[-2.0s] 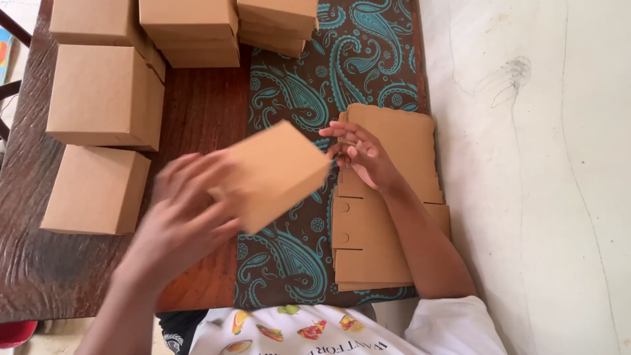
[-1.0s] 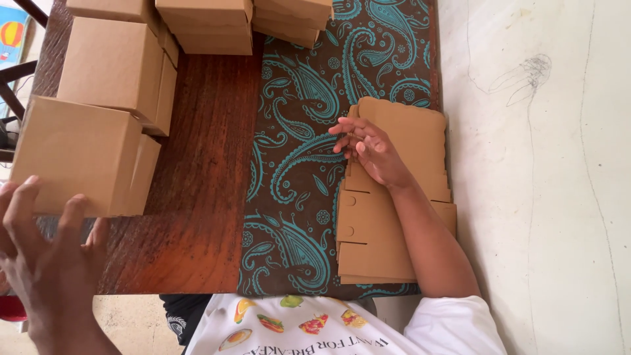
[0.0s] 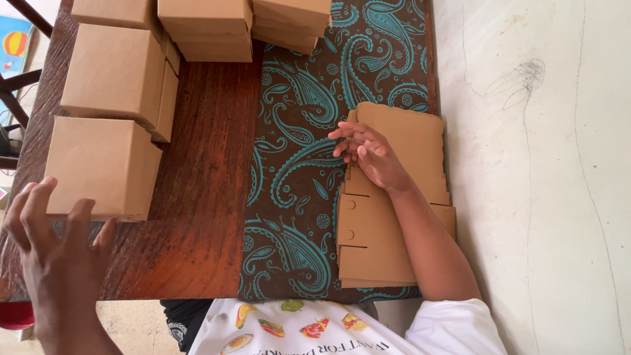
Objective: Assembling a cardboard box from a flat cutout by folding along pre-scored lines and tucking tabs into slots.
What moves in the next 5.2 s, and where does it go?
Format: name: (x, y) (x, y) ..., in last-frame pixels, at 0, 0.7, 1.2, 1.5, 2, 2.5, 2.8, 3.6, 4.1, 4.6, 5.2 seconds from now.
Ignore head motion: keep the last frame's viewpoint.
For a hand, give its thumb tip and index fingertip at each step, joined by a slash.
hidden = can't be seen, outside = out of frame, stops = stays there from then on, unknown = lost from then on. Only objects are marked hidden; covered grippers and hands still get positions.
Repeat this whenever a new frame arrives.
flat cardboard box cutout: (398, 191) (398, 191) (394, 186) (395, 183) (435, 191) (503, 225) (543, 245) (301, 161) (297, 163) (298, 160) (296, 152)
left hand: (113, 222)/(91, 209) (295, 218)/(295, 218) (362, 145)/(370, 116) (356, 151)/(367, 122) (354, 153)/(364, 135) (363, 179)/(364, 134) (358, 135)/(369, 123) (256, 202)/(259, 196) (260, 202)/(244, 203) (287, 180)/(287, 158) (304, 145)/(295, 102)
right hand: (361, 149)/(340, 127) (366, 129)/(379, 113) (374, 125)/(386, 117) (381, 118)/(379, 117) (413, 115)/(412, 115) unknown

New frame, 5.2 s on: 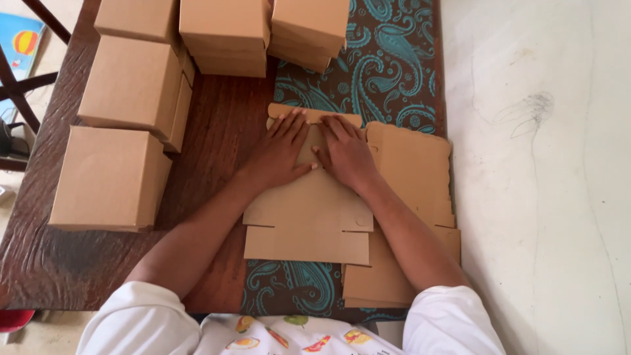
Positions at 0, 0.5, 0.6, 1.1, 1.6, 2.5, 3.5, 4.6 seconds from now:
left hand: (316, 167)/(309, 124) (315, 166)/(315, 124) (315, 166)/(315, 126) (311, 161)/(306, 120) (314, 160)/(295, 113) (339, 213)/(333, 166) (330, 183)/(316, 175) (346, 184)/(322, 183)
right hand: (320, 150)/(320, 126) (314, 150)/(316, 117) (314, 150)/(315, 116) (315, 146)/(319, 116) (328, 133)/(345, 117) (358, 113)/(350, 106) (286, 151)/(292, 138) (346, 147)/(341, 139)

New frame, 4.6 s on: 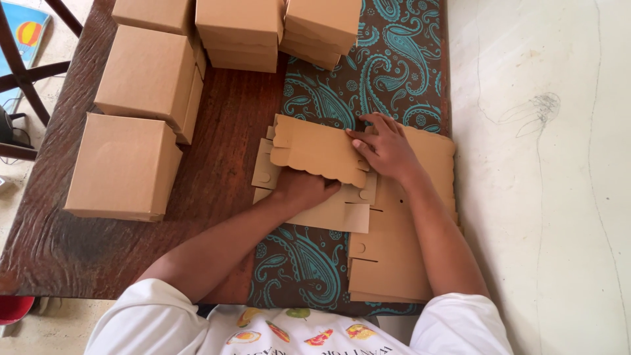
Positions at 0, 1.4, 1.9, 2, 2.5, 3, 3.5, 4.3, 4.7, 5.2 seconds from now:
flat cardboard box cutout: (315, 166) (318, 165) (319, 147) (319, 148) (322, 141) (321, 143) (321, 143) (331, 113) (327, 117) (325, 117)
left hand: (356, 176)/(332, 175) (342, 163)/(334, 143) (311, 162)/(320, 143) (310, 161)/(319, 142) (302, 150)/(306, 138) (302, 151)/(305, 140) (302, 152)/(305, 141) (284, 104)/(288, 121) (294, 135)/(290, 113) (291, 135)/(290, 112)
right hand: (354, 142)/(349, 134) (349, 156)/(347, 140) (322, 228)/(307, 193) (321, 223)/(313, 200) (316, 184)/(317, 169) (289, 192)/(305, 163) (332, 195)/(337, 162) (373, 106)/(389, 80) (295, 148)/(304, 102) (314, 158)/(322, 110)

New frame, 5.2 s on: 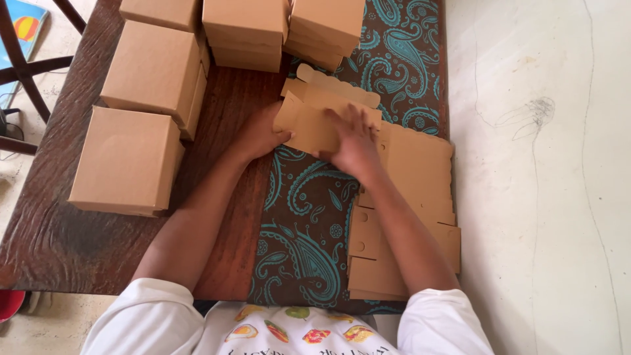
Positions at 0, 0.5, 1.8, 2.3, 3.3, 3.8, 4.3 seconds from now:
flat cardboard box cutout: (327, 118) (331, 115) (325, 178) (320, 187) stops
left hand: (293, 135)/(293, 113) (295, 127)/(295, 115) (311, 172)/(318, 148) (316, 184)/(321, 159) (316, 136)/(311, 102) (316, 135)/(314, 119) (315, 134)/(313, 118)
right hand: (316, 158)/(325, 112) (356, 154)/(385, 116) (380, 230)/(355, 218) (367, 136)/(374, 122) (358, 132)/(368, 100) (357, 129)/(351, 120) (356, 130)/(350, 121)

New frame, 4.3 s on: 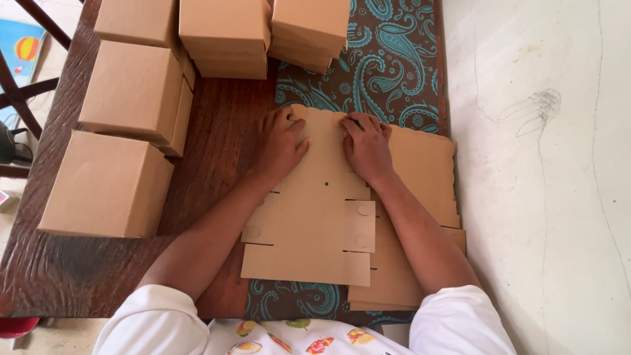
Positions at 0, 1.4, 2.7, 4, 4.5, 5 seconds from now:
left hand: (307, 141)/(304, 125) (298, 139)/(289, 112) (285, 144)/(286, 133) (294, 156)/(300, 136) (278, 154)/(286, 137) (253, 172)/(276, 145)
right hand: (349, 134)/(343, 125) (351, 137)/(361, 118) (353, 147)/(355, 126) (334, 161)/(337, 147) (360, 165)/(359, 156) (368, 191)/(357, 159)

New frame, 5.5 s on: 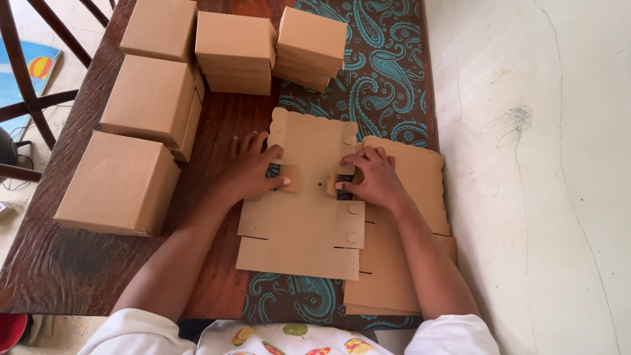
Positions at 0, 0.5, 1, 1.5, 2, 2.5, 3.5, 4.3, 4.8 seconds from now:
left hand: (286, 181)/(279, 159) (286, 189)/(280, 157) (288, 191)/(280, 157) (287, 172)/(285, 142) (242, 190)/(270, 170) (270, 199)/(272, 174) (282, 223)/(276, 165) (287, 213)/(283, 164) (281, 219)/(274, 220)
right hand: (337, 184)/(342, 165) (336, 181)/(342, 166) (333, 186)/(337, 167) (330, 185)/(329, 159) (370, 198)/(348, 188) (352, 208)/(346, 192) (328, 235)/(338, 193) (344, 218)/(317, 210) (351, 234)/(356, 226)

